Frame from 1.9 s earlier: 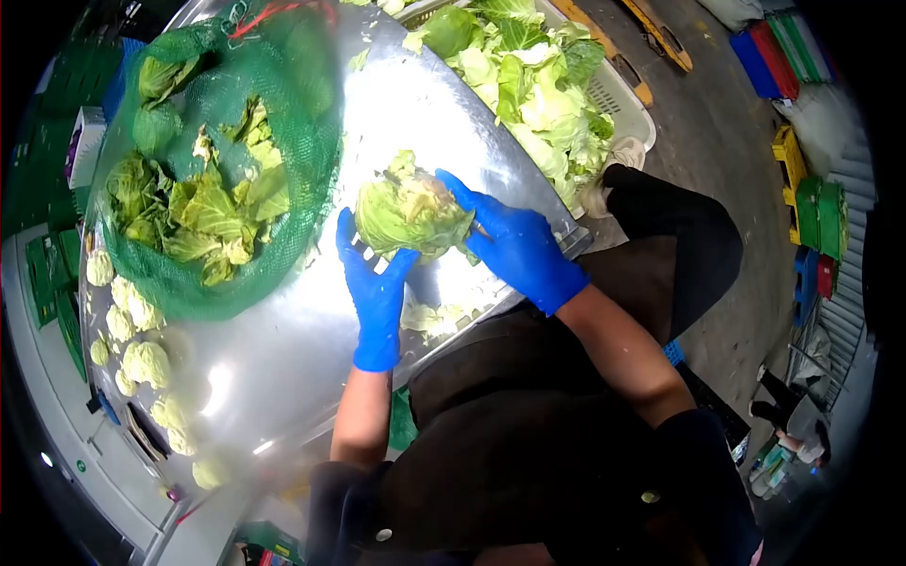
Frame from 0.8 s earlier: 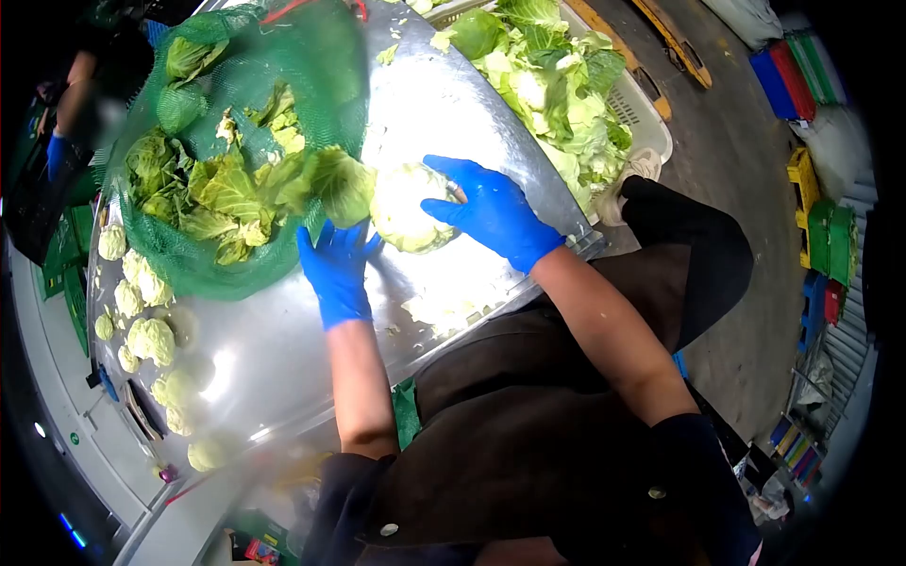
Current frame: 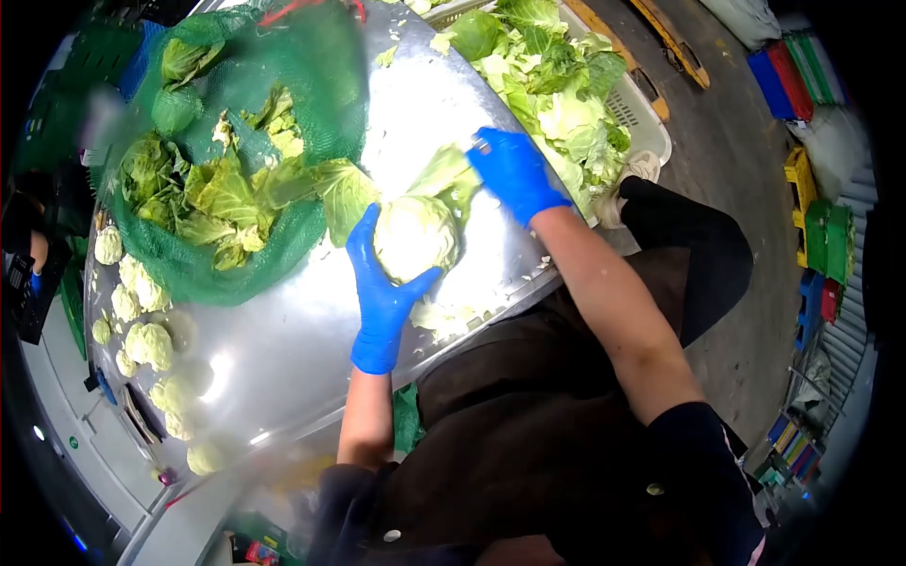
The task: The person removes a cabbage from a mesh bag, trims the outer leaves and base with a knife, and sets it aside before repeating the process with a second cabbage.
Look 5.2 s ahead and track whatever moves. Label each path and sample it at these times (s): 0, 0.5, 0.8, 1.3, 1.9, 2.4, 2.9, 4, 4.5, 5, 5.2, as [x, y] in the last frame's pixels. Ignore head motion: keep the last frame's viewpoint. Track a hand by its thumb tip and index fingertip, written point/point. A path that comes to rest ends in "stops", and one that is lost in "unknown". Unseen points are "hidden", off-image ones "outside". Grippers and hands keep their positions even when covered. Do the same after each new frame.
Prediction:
pale green cabbage: [415, 238] [417, 203] [422, 199] [421, 231] [420, 209] [422, 180] [425, 228] [418, 216] [430, 197] [436, 212] [417, 230]
curved knife: [478, 146] [421, 180] [416, 183] [457, 160] [495, 140] [418, 172] hidden [455, 187] [432, 194] [448, 154] [457, 135]
left hand: [439, 270]/[371, 210] [458, 229]/[373, 182] [459, 220]/[388, 173] [441, 271]/[383, 196] [455, 236]/[373, 184] [459, 205]/[405, 154] [447, 260]/[383, 192] [430, 255]/[358, 199] [467, 219]/[389, 170] [460, 237]/[392, 186] [442, 268]/[370, 217]
right hand: [469, 149]/[473, 143] [449, 214]/[449, 161] [450, 200]/[446, 167] [478, 144]/[497, 103] [498, 165]/[512, 150] [455, 193]/[455, 145] [488, 145]/[497, 144] [443, 206]/[449, 172] [466, 214]/[466, 164] [440, 162]/[453, 147] [457, 164]/[470, 176]

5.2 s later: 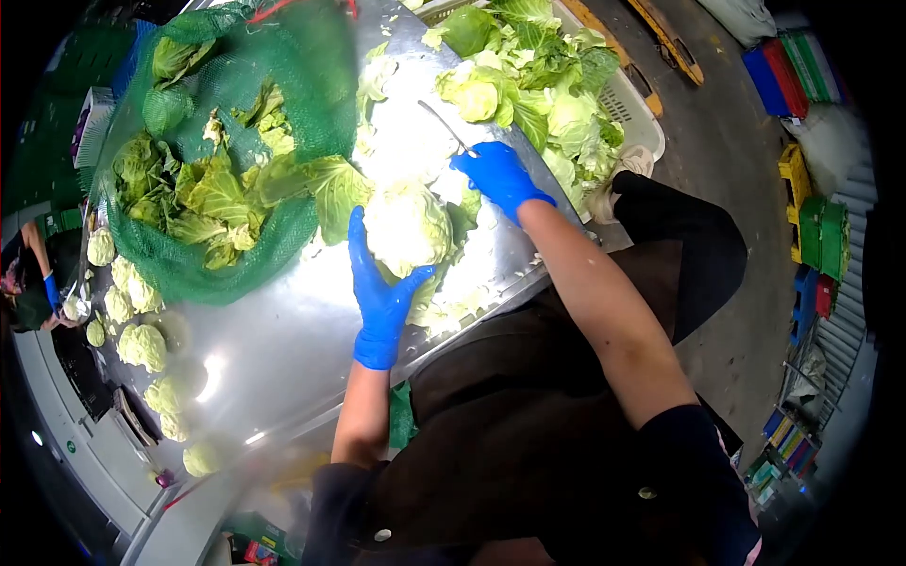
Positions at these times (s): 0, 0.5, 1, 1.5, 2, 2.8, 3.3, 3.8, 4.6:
pale green cabbage: [408, 226] [405, 229] [398, 236] [389, 243] [423, 276] [396, 264] [339, 249] [268, 288] [170, 382]
curved knife: [449, 130] [422, 209] [483, 180] [509, 159] [411, 169] [408, 159] [506, 108] [455, 120] [462, 124]
left hand: [434, 265]/[360, 214] [441, 252]/[353, 216] [424, 265]/[349, 212] [387, 277]/[344, 208] [378, 300]/[389, 231] [329, 255]/[362, 223] [275, 266]/[318, 227] [226, 325]/[246, 279] [120, 216]/[138, 197]
right hand: [448, 160]/[461, 172] [444, 236]/[453, 214] [470, 193]/[493, 179] [505, 175]/[513, 155] [427, 212]/[432, 204] [411, 218]/[412, 221] [483, 135]/[481, 121] [451, 164]/[448, 164] [452, 159]/[446, 166]

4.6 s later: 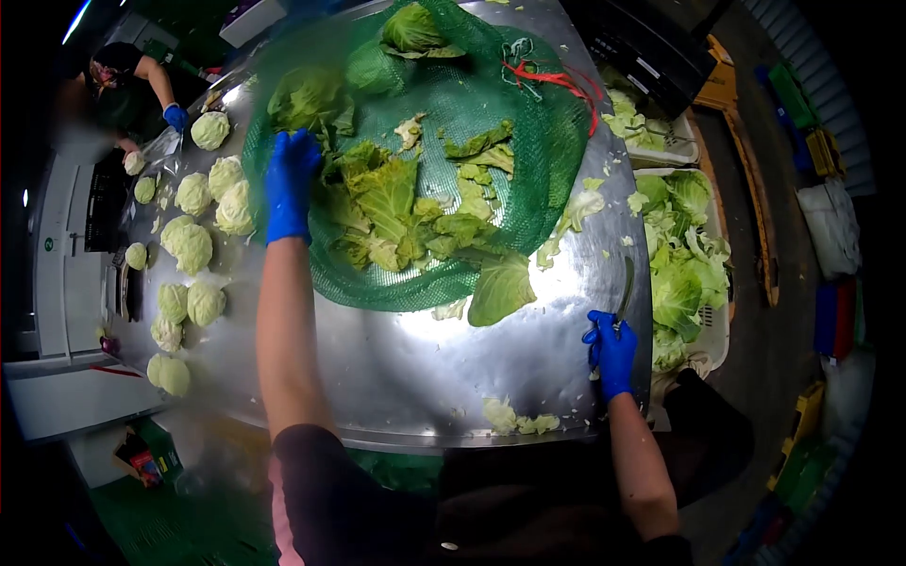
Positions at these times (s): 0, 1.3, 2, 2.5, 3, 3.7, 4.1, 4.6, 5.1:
large leafy cabbage: [310, 103] [310, 103] [310, 103] [366, 104] [440, 135] [530, 182] [588, 290] [562, 378] [538, 349]
curved knife: [626, 294] [625, 303] [621, 302] [620, 296] [620, 294] [644, 261] [667, 272] [623, 360] [619, 346]
green mesh bag: [422, 158] [413, 186] [403, 188] [426, 196] [414, 224] [445, 198] stops
left hand: [279, 136]/[304, 132] [310, 144]/[249, 150] [262, 129]/[257, 149] [332, 204]/[335, 199] [212, 309]/[222, 300] [569, 154]/[549, 128] [576, 388]/[592, 359] [511, 392]/[515, 357] [543, 368]/[510, 312]
right hand: [603, 316]/[593, 317] [602, 321]/[596, 318] [600, 319]/[593, 319] [599, 315]/[591, 318] [600, 317]/[594, 318] [622, 277]/[626, 260] [653, 284]/[653, 261] [605, 374]/[609, 349] [598, 373]/[598, 359]

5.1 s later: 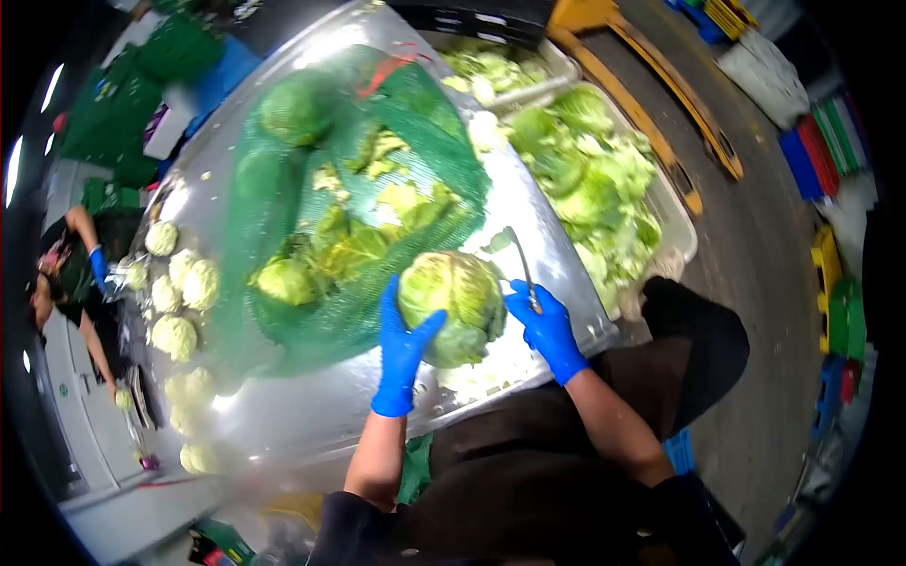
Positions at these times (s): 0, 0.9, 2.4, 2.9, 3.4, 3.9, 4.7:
large leafy cabbage: [450, 303] [453, 302] [437, 281] [440, 281] [445, 273] [444, 271] [463, 302]
curved knife: [525, 269] [515, 258] [527, 310] [473, 272] [488, 263] [483, 262] hidden
left hand: [442, 314]/[399, 279] [418, 328]/[417, 334] [439, 298]/[408, 262] [457, 307]/[399, 262] [460, 289]/[404, 249] [456, 298]/[405, 252] [458, 315]/[426, 277]
right hand: [511, 302]/[513, 290] [505, 295]/[502, 282] [529, 319]/[529, 296] [495, 303]/[502, 292] [500, 281]/[509, 276] [497, 290]/[493, 272] [559, 256]/[560, 244]

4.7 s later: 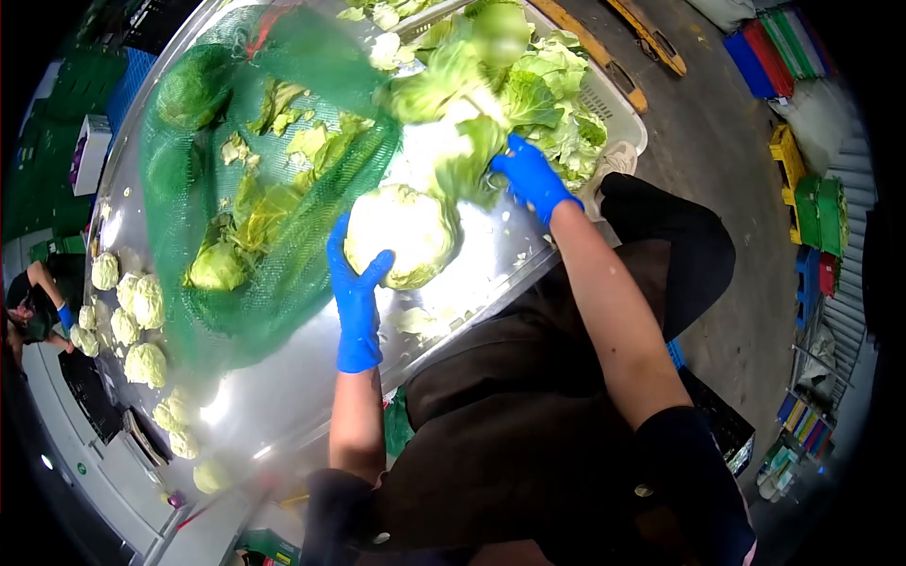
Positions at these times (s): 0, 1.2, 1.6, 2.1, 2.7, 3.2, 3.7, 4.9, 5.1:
large leafy cabbage: [399, 236] [419, 247] [415, 242] [408, 219] [411, 246] [404, 213] [411, 219] [428, 213] [421, 213]
curved knife: hidden [447, 171] [446, 208] [406, 210] [440, 206] [420, 187] hidden [450, 120] [485, 118]
left hand: [390, 252]/[349, 220] [446, 284]/[368, 220] [434, 272]/[349, 199] [439, 252]/[370, 194] [415, 295]/[375, 205] [442, 232]/[343, 190] [448, 245]/[354, 202] [459, 242]/[378, 186] [445, 241]/[373, 183]
right hand: [493, 164]/[492, 151] [443, 178]/[451, 166] [427, 228]/[430, 184] [437, 234]/[429, 185] [435, 215]/[438, 158] [437, 219]/[456, 157] [454, 164]/[464, 158] [444, 132]/[451, 118] [469, 134]/[482, 122]

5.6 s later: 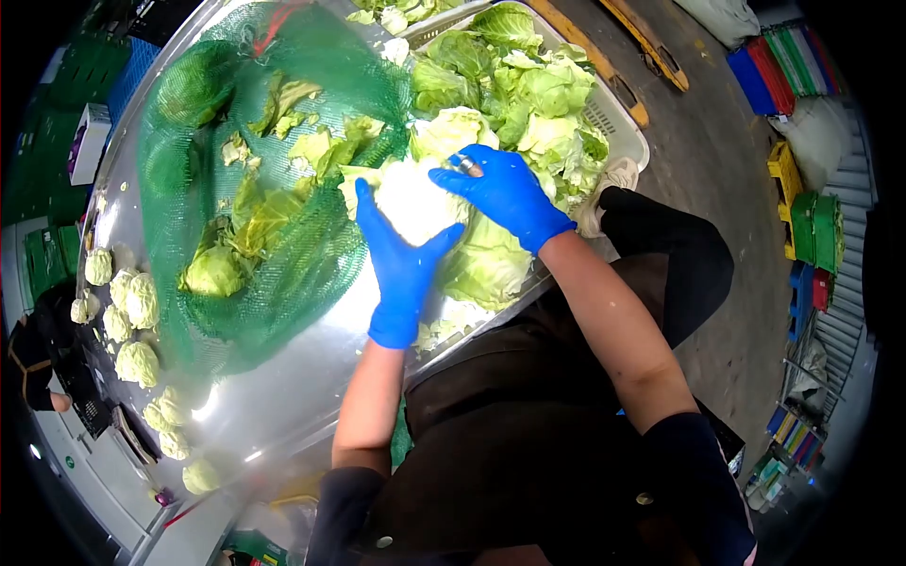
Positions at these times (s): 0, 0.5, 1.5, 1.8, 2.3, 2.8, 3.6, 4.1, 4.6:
large leafy cabbage: [420, 205] [438, 171] [412, 203] [420, 198] [419, 234] [428, 194] [419, 176] [435, 179] [426, 208]
curved knife: [460, 166] [435, 163] [416, 192] [413, 182] [475, 147] [434, 141] [417, 178] [432, 118] [411, 143]
left hand: [460, 230]/[362, 184] [474, 200]/[389, 142] [449, 235]/[361, 179] [459, 230]/[374, 170] [448, 274]/[372, 204] [421, 240]/[344, 193] [457, 201]/[374, 155] [462, 211]/[375, 160] [462, 244]/[371, 203]
right hand: [436, 179]/[457, 168] [462, 190]/[475, 147] [438, 215]/[453, 142] [442, 196]/[453, 155] [470, 159]/[479, 154] [443, 174]/[441, 143] [450, 195]/[449, 137] [445, 132]/[468, 138] [440, 159]/[447, 138]

